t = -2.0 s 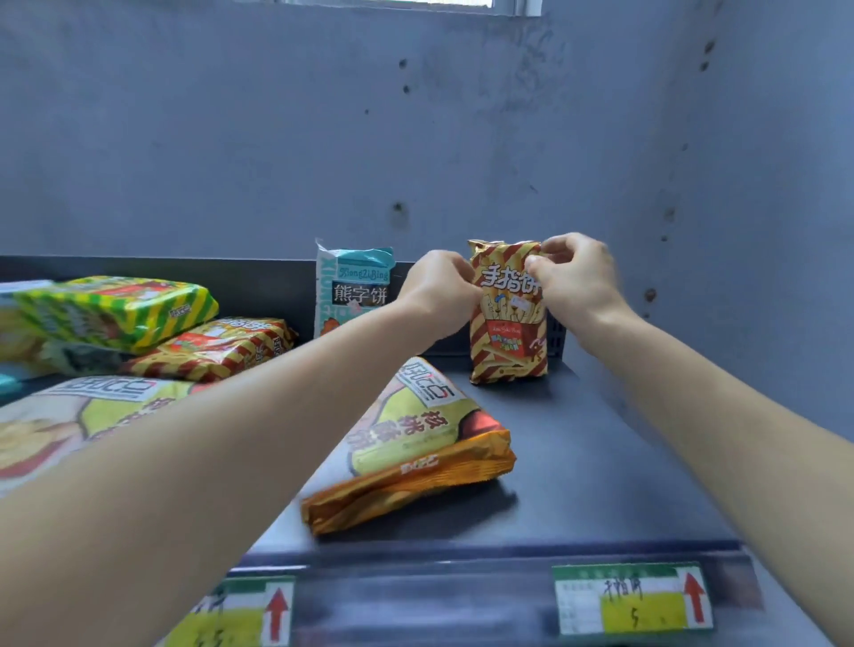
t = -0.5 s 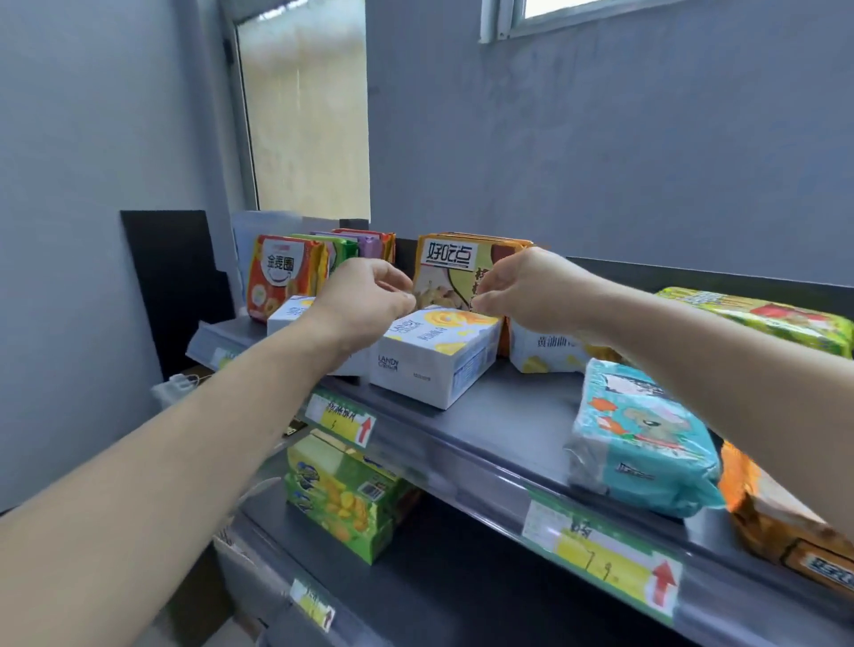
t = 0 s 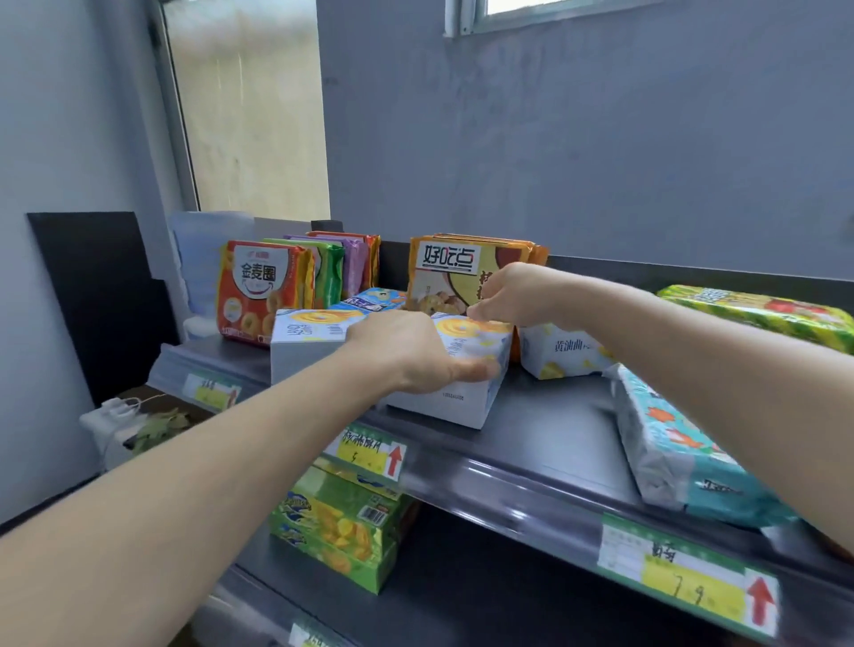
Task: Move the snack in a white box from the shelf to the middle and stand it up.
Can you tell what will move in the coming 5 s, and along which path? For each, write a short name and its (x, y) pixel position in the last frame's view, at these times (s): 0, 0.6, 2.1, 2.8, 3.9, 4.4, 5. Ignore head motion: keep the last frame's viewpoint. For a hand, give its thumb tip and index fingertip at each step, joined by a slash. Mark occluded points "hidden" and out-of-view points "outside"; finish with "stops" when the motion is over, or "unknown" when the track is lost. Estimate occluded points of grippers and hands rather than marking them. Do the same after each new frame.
white Landy Castle cookie box: (456, 367) (445, 328) outside outside (805, 253) (709, 198) (672, 229)
green and yellow striped biscuit pack: (761, 317) (761, 317) (761, 317) (761, 317) (761, 317) (761, 317) (737, 334)
left hand: (501, 360)/(425, 365) (420, 372)/(406, 256) outside outside (745, 249)/(712, 219) (664, 197)/(637, 172) (638, 219)/(606, 197)
right hand: (464, 312)/(483, 317) (454, 300)/(484, 309) outside outside outside (749, 231)/(752, 210) (697, 303)/(707, 312)

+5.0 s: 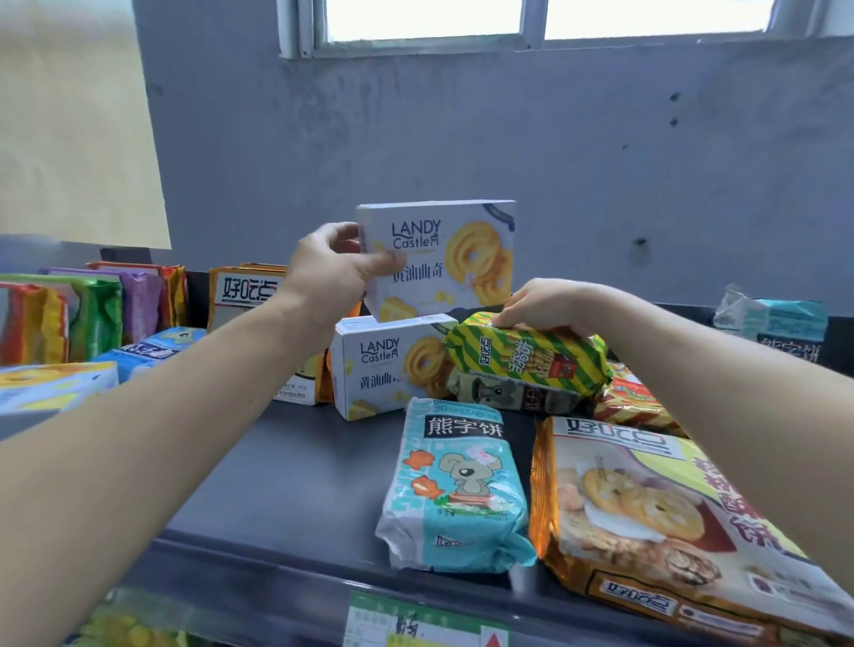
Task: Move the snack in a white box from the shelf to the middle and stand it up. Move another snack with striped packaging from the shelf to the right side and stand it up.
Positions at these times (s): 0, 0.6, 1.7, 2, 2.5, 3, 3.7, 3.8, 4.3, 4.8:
white Landy Castle cookie box: (438, 259) (465, 265) (528, 306) (521, 323) (513, 339) (533, 333) (501, 344) stops
green and yellow striped biscuit pack: (526, 354) (545, 358) (560, 395) (559, 395) (559, 395) (559, 395) (537, 311) (537, 300) (662, 262) outside
left hand: (405, 249)/(381, 226) (425, 256)/(404, 238) (493, 304)/(488, 288) (483, 315)/(481, 273) (460, 324)/(471, 319) (534, 313)/(484, 328) (485, 286)/(450, 252) (483, 269)/(475, 268) (666, 241)/(644, 212) outside
right hand: (489, 327)/(504, 334) (473, 318)/(486, 324) (532, 326)/(573, 349) (555, 323)/(576, 343) (551, 340)/(569, 350) (555, 327)/(582, 347) (550, 306)/(566, 324) (549, 304)/(564, 326) (724, 303)/(714, 294) outside

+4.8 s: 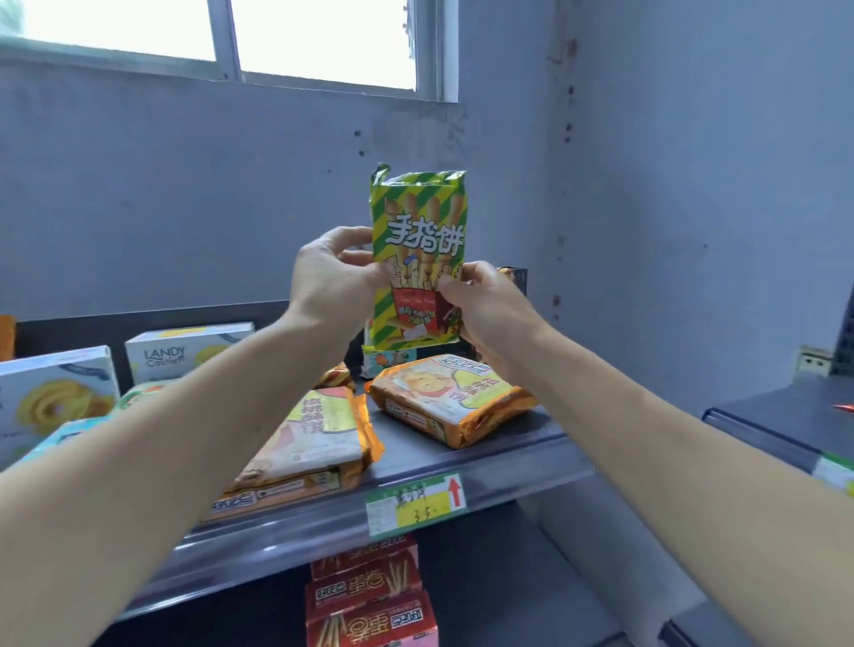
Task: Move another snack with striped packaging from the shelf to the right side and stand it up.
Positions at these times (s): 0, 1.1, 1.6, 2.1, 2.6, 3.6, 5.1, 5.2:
green and yellow striped biscuit pack: (418, 259) (522, 325) (508, 325) (513, 328) (502, 297) stops
red and yellow striped biscuit pack: (336, 378) (336, 378) (336, 378) (336, 378) (336, 378) (315, 368) (407, 299) (442, 304)
left hand: (400, 257)/(393, 232) (521, 325)/(505, 315) (507, 333)/(500, 313) (483, 319)/(489, 298) (246, 334)/(260, 318) (278, 368)/(285, 367) (392, 310)/(381, 301) (428, 317)/(420, 308)
right hand: (439, 272)/(437, 274) (545, 319)/(541, 318) (534, 324)/(530, 315) (517, 288)/(509, 271) (343, 321)/(335, 313) (320, 355)/(330, 363) (435, 306)/(437, 280) (470, 310)/(471, 285)

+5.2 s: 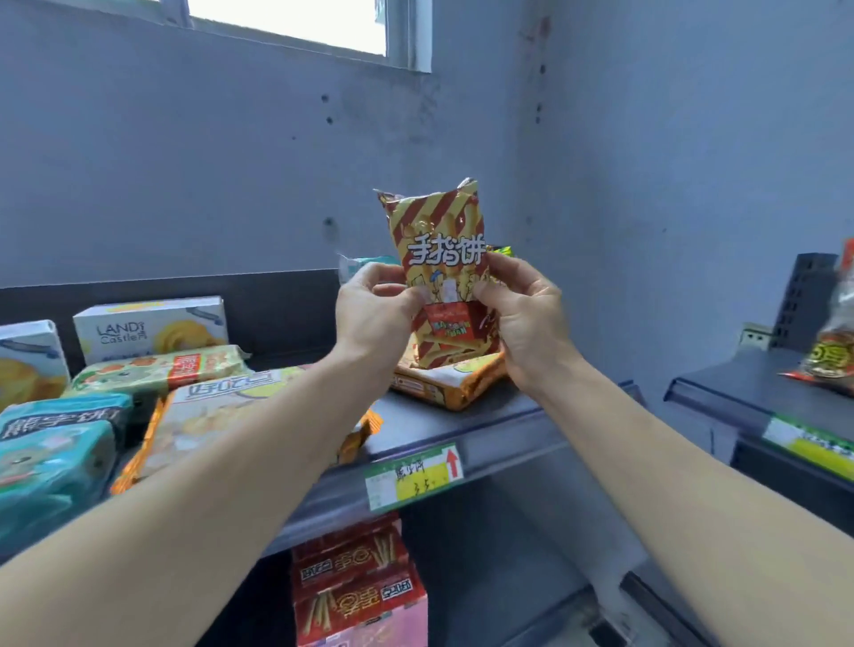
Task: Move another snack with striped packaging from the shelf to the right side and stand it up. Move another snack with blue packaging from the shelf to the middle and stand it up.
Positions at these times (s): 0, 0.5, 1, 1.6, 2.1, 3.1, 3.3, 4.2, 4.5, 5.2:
red and yellow striped biscuit pack: (443, 275) (577, 279) (511, 312) (503, 312) (513, 311) (528, 304) stops
pale green koala biscuit pack: (160, 371) (160, 371) (160, 371) (160, 371) (160, 371) (160, 371) (160, 371) (160, 371) (174, 372) (161, 312)
left hand: (428, 289)/(421, 279) (572, 292)/(572, 281) (506, 317)/(511, 306) (511, 320)/(498, 304) (516, 309)/(507, 288) (118, 360)/(141, 333) (15, 379)/(42, 352) (147, 345)/(159, 334) (173, 359)/(163, 367) (146, 290)/(131, 296)
right hand: (471, 282)/(473, 256) (619, 276)/(624, 264) (552, 303)/(554, 297) (548, 301)/(540, 293) (574, 281)/(569, 263) (274, 301)/(259, 283) (224, 313)/(213, 296) (223, 338)/(230, 344) (219, 355)/(240, 361) (197, 315)/(219, 305)

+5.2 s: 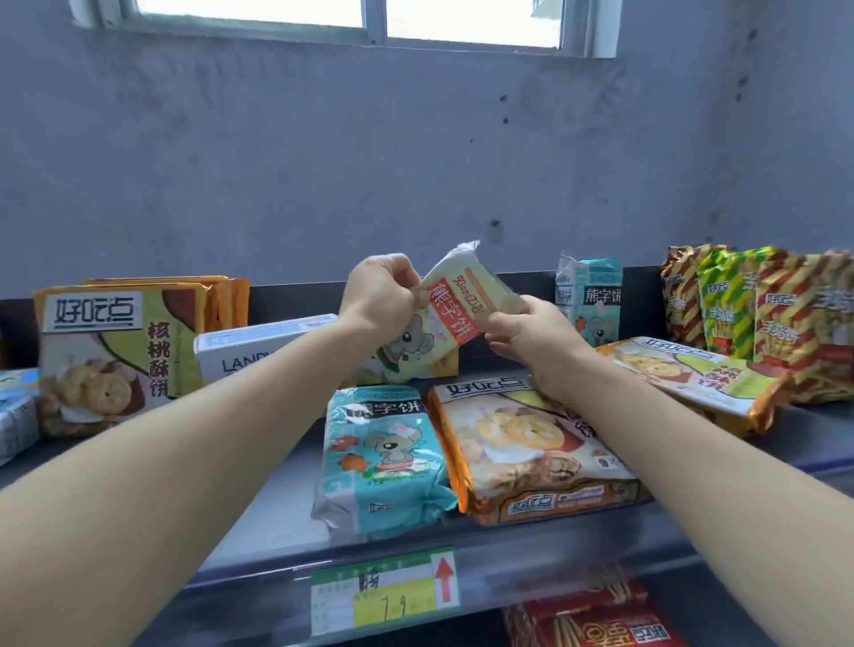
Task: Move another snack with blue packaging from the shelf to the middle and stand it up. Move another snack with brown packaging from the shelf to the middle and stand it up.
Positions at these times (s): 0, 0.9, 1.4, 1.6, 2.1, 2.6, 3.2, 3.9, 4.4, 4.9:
pale green koala biscuit pack: (447, 311) (655, 243) (637, 283) (630, 285) (606, 300) (621, 277) (643, 305) (639, 311) (658, 329) (658, 329)
left hand: (429, 289)/(422, 294) (624, 265)/(627, 253) (599, 288)/(607, 280) (596, 291)/(604, 284) (566, 304)/(578, 302) (585, 284)/(596, 274) (608, 312)/(629, 305) (594, 322)/(607, 318) (585, 280)/(594, 271) (529, 320)/(542, 315)
right hand: (471, 315)/(480, 305) (662, 240)/(648, 218) (639, 272)/(621, 267) (641, 273)/(627, 297) (612, 294)/(603, 319) (630, 290)/(616, 285) (644, 326)/(629, 324) (647, 318)/(642, 321) (618, 254)/(601, 256) (545, 283)/(537, 287)

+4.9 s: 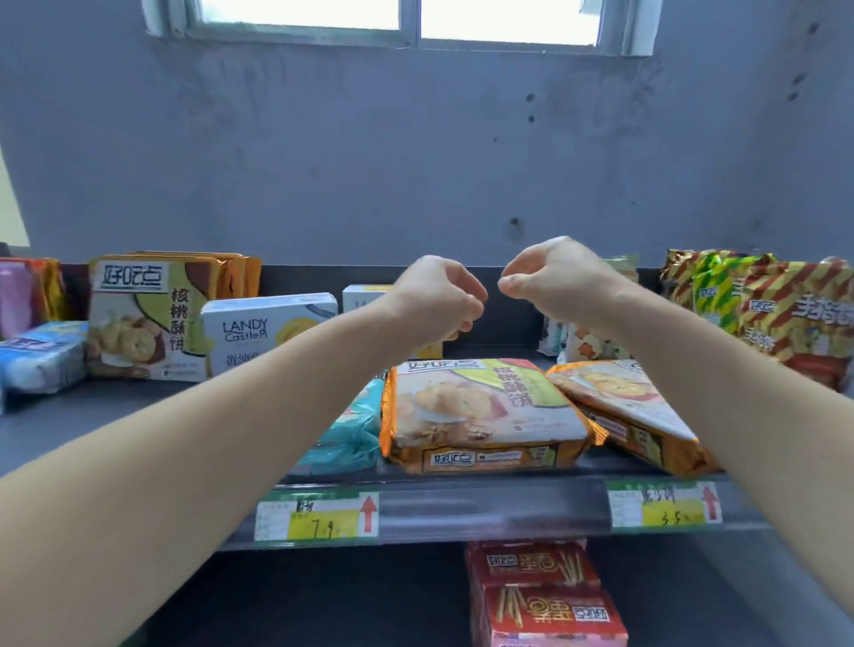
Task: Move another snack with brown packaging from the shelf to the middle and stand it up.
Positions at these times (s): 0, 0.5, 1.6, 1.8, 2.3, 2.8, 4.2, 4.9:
orange-edged walnut cookie pack: (634, 407) (663, 408) (523, 248) (320, 216) outside (101, 304) (102, 329) (42, 325)
left hand: (477, 305)/(489, 301) (594, 366)/(590, 363) (430, 214)/(436, 214) (217, 200)/(201, 198) outside outside (40, 318)/(50, 304) outside
right hand: (499, 273)/(497, 277) (722, 384)/(741, 400) (564, 228)/(612, 182) (360, 213)/(402, 112) (58, 242)/(93, 139) (149, 298)/(176, 266) (177, 318)/(190, 271) outside

